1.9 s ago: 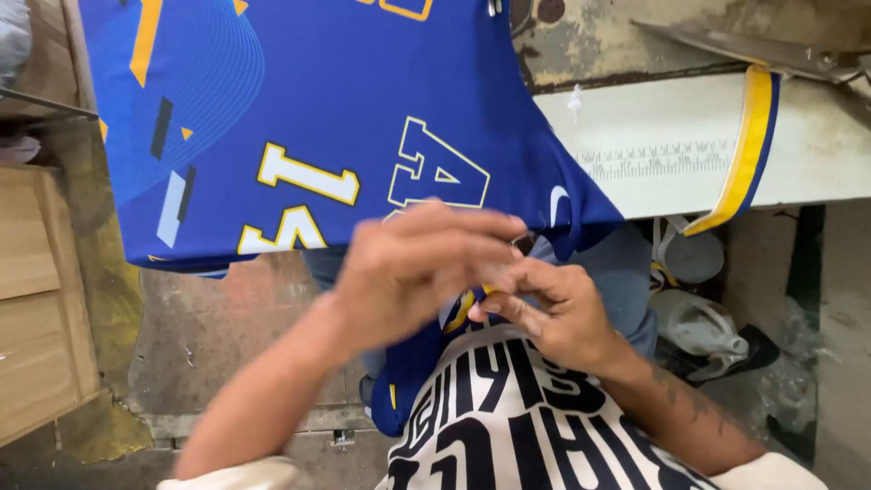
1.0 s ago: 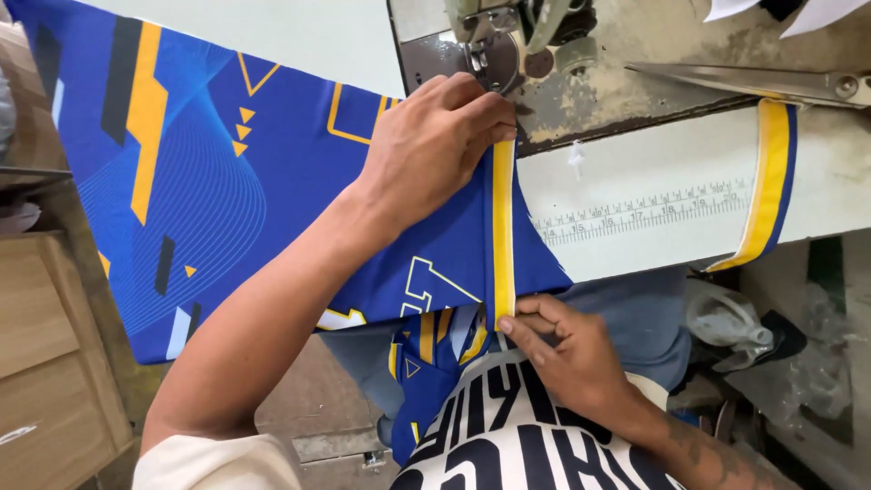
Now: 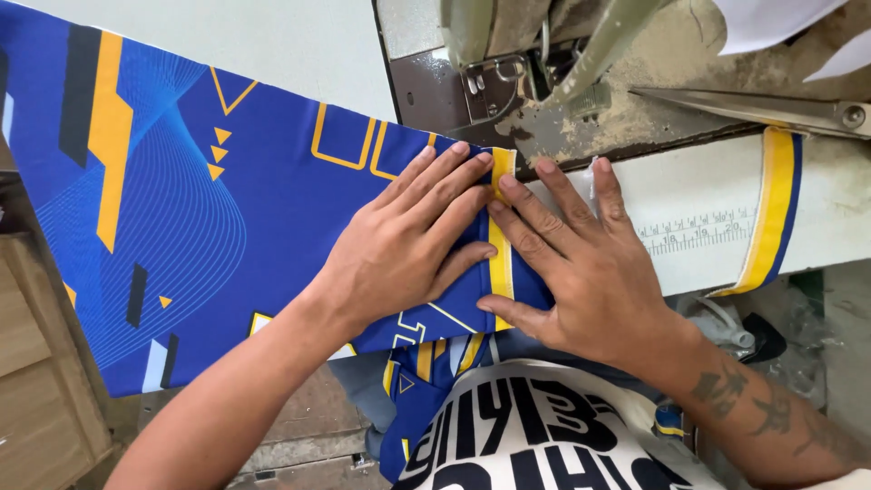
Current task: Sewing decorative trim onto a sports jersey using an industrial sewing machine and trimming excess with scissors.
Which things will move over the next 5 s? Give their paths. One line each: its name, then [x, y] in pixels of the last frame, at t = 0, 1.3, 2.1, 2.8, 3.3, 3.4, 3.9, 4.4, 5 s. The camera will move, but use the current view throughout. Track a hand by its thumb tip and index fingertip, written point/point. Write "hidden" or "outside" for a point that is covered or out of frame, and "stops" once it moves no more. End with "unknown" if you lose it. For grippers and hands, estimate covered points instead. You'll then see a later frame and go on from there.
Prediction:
blue sports jersey panel: [272, 218] [278, 213] [273, 209] [283, 238] [280, 225] [278, 224] [284, 212] [279, 225] [272, 241]
long yellow and blue trim strip: [499, 242] [501, 203] [495, 197] [519, 219] [507, 202] [507, 197] [496, 194] [519, 242] [512, 215]
left hand: [496, 247]/[491, 179] [491, 171]/[488, 112] [485, 165]/[481, 113] [521, 225]/[511, 196] [472, 170]/[474, 132] [471, 165]/[474, 129] [456, 133]/[464, 98] unknown
right hand: [475, 303]/[488, 200] [555, 59]/[568, 3] [537, 75]/outside [511, 189]/[493, 170] [513, 209]/[501, 184] [510, 210]/[499, 182] [505, 205]/[485, 152] [565, 386]/[567, 299] [535, 201]/[501, 182]

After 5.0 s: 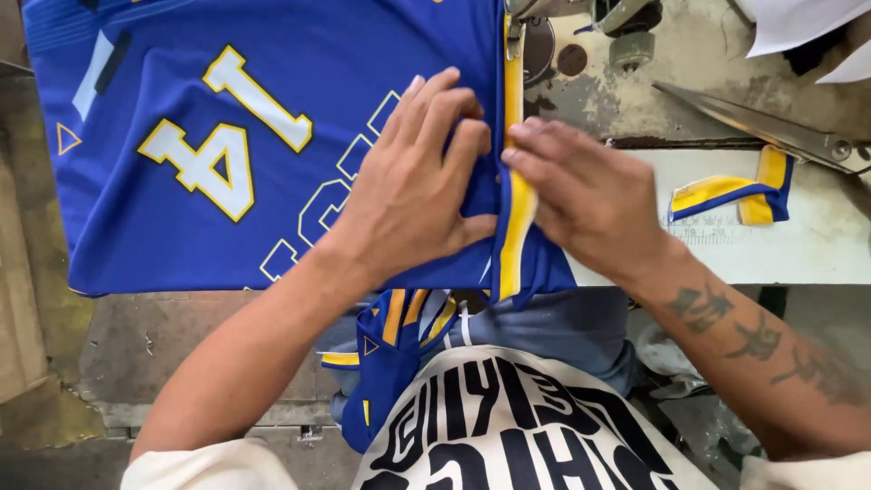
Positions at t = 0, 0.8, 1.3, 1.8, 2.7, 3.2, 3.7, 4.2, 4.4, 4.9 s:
blue sports jersey panel: [293, 143] [297, 101] [317, 93] [294, 113] [295, 112] [281, 64] [277, 74] [273, 85] [274, 85] [277, 76]
long yellow and blue trim strip: [517, 184] [515, 156] [499, 150] [521, 179] [517, 175] [516, 152] [511, 170] [581, 161] [513, 183] [515, 163]
left hand: [520, 230]/[479, 141] [489, 134]/[498, 78] [431, 110]/outside [520, 218]/[527, 205] [495, 178]/[504, 125] [486, 120]/[502, 64] unknown
right hand: [541, 175]/[514, 148] [515, 159]/[508, 141] [508, 155]/[499, 98] [548, 232]/[557, 153] [511, 216]/[507, 178] [496, 169]/[500, 122] [480, 245]/[521, 132] [577, 152]/[556, 115] [519, 197]/[502, 172] [516, 217]/[511, 193]

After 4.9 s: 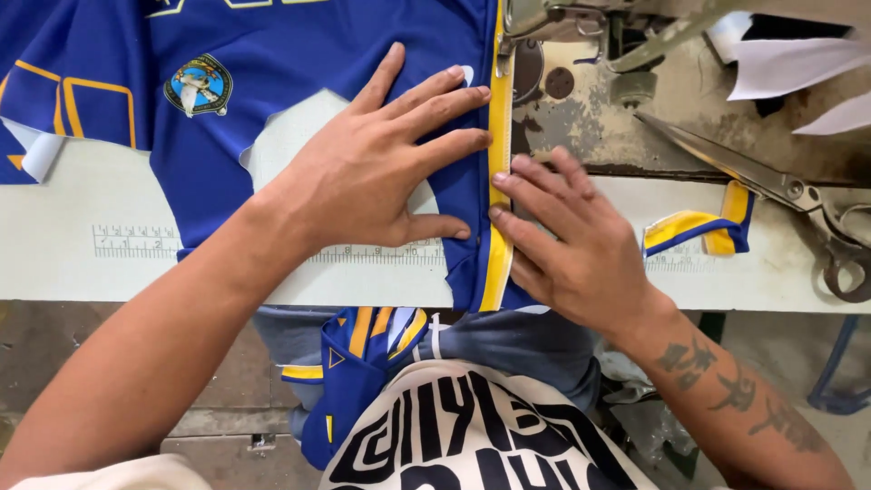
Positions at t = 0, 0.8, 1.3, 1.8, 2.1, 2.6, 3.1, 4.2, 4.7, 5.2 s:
blue sports jersey panel: [245, 75] [252, 49] [248, 51] [246, 34] [227, 16] [227, 44] [226, 42] [221, 45] [232, 38] [226, 34]
long yellow and blue trim strip: [498, 184] [567, 155] [501, 177] [497, 173] [522, 181] [540, 170] [502, 177] [539, 170] [501, 182] [495, 177]
left hand: [472, 233]/[482, 138] [487, 164]/[485, 86] [484, 221]/[485, 123] [464, 170]/[478, 90] [491, 142]/[511, 113] [503, 205]/[459, 134] [475, 152]/[485, 118] [478, 120]/[467, 93] [471, 123]/[480, 107] [470, 75]/[491, 66]
right hand: [496, 239]/[492, 214] [556, 130]/[555, 91] [503, 208]/[490, 176] [499, 179]/[491, 145] [522, 212]/[573, 116] [564, 113]/[538, 107] [507, 194]/[498, 165] [544, 135]/[538, 111] [503, 198]/[491, 166] [496, 166]/[486, 129]

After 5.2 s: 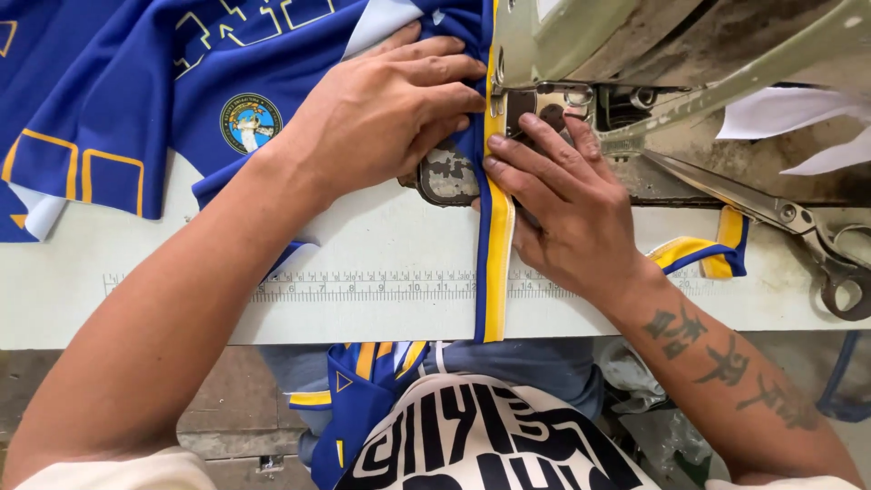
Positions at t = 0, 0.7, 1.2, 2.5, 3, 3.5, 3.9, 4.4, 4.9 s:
blue sports jersey panel: [231, 88] [223, 101] [214, 85] [210, 96] [199, 103] [188, 109] [169, 105] [165, 98] [165, 98]
long yellow and blue trim strip: [495, 211] [497, 218] [498, 214] [494, 215] [496, 208] [480, 209] [484, 214] [480, 217] [475, 248]
large metal scissors: [787, 212] [787, 212] [787, 212] [787, 212] [787, 212] [787, 212] [714, 193] [586, 145] [769, 213]
left hand: [468, 114]/[488, 104] [472, 115]/[484, 96] [476, 84]/[506, 60] [464, 57]/[489, 40] unknown
right hand: [496, 201]/[485, 165] [504, 227]/[490, 202] [504, 203]/[490, 179] [505, 233]/[486, 196] [489, 211]/[489, 151] [667, 206]/[709, 139] [671, 192]/[689, 179] [557, 158]/[577, 128] [637, 154]/[663, 149]

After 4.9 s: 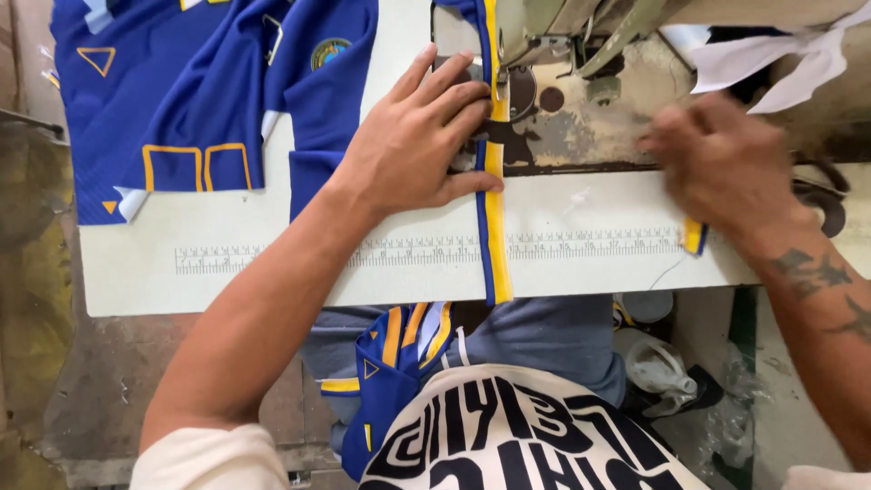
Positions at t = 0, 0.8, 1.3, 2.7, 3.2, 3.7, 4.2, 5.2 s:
blue sports jersey panel: [238, 88] [238, 88] [238, 114] [235, 106] stops
long yellow and blue trim strip: [493, 225] [490, 222] [473, 246] [479, 250] [508, 214] [510, 203] stops
large metal scissors: [762, 170] [787, 178] stops
left hand: [510, 192]/[488, 102] [505, 181]/[487, 92] [457, 35]/[410, 57] [500, 290]/[477, 258] [520, 199]/[511, 139] [528, 204]/[510, 126] [527, 184]/[505, 115] [530, 182]/[506, 107]
right hand: [635, 131]/[659, 125] [510, 161]/[504, 103] [691, 111]/[743, 93] [486, 226]/[468, 152] [507, 199]/[503, 122] [514, 179]/[513, 104] [513, 173]/[520, 92] [513, 171]/[513, 106]

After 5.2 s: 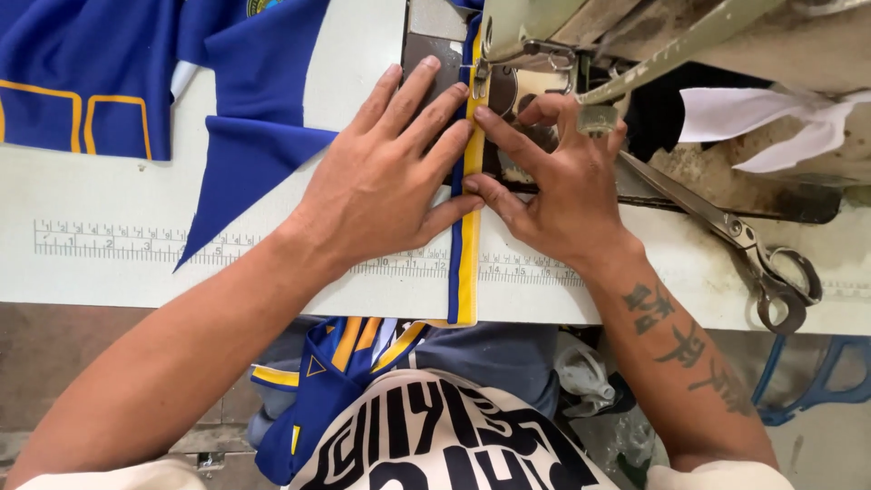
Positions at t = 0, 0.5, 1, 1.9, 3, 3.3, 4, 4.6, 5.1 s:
blue sports jersey panel: [157, 68] [157, 68] [104, 99] [342, 266] [341, 223] [336, 216] [335, 219] [329, 224] [324, 223]
long yellow and blue trim strip: [467, 218] [464, 221] [453, 216] [512, 245] [530, 186] [488, 192] [488, 193] [473, 208] [471, 198]
left hand: [489, 200]/[473, 111] [480, 186]/[470, 101] [322, 91]/[212, 20] [452, 254]/[464, 204] [464, 252]/[488, 196] [470, 231]/[471, 174] [466, 220]/[473, 170] [457, 210]/[455, 161] [447, 209]/[469, 148]
right hand: [472, 180]/[482, 110] [473, 166]/[478, 105] [401, 362]/[395, 318] [528, 390]/[527, 360] [567, 132]/[545, 100] [522, 179]/[490, 154] [518, 185]/[485, 148] [481, 215]/[469, 194] [476, 228]/[470, 206]

